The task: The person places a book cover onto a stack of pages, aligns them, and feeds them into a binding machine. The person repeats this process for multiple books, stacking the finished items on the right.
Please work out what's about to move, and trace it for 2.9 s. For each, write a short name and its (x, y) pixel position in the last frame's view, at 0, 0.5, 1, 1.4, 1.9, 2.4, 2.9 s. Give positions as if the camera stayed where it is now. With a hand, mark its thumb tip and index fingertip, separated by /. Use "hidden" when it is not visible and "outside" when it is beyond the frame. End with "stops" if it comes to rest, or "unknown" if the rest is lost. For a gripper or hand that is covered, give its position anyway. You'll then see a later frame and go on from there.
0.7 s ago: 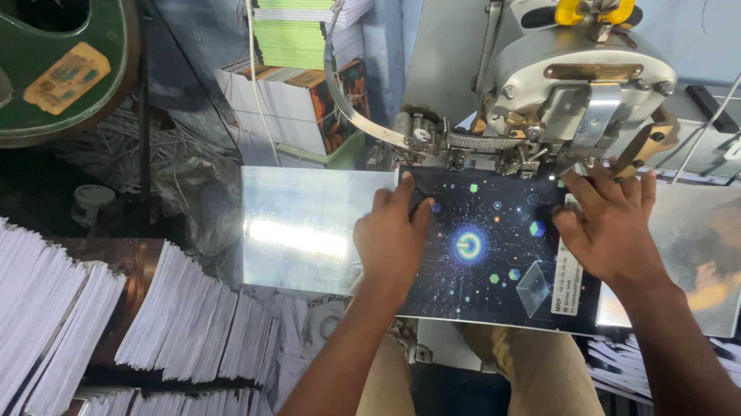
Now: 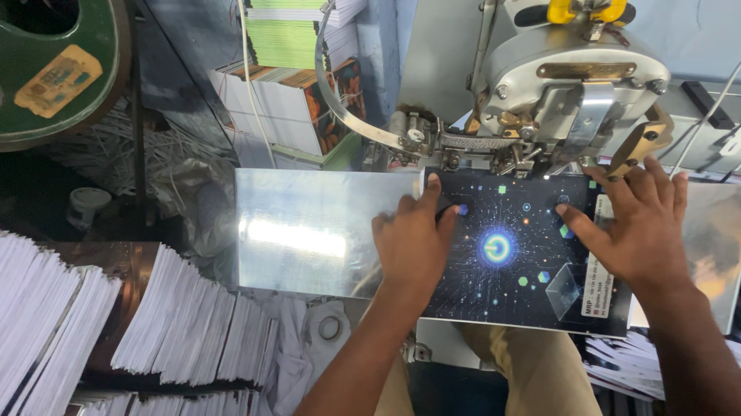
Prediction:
book with dark space-patterned cover: (528, 252) (533, 254) (535, 252) (539, 255) (561, 256) (581, 257) (604, 260)
left hand: (454, 210)/(433, 179) (459, 211)/(437, 179) (460, 211)/(439, 179) (450, 213)/(445, 181) (467, 216)/(462, 183) (479, 226)/(480, 185) (502, 227)/(503, 193)
right hand: (561, 219)/(590, 174) (567, 218)/(599, 179) (569, 218)/(605, 179) (573, 218)/(609, 175) (544, 202)/(563, 181) (523, 197)/(571, 173) (544, 205)/(594, 174)

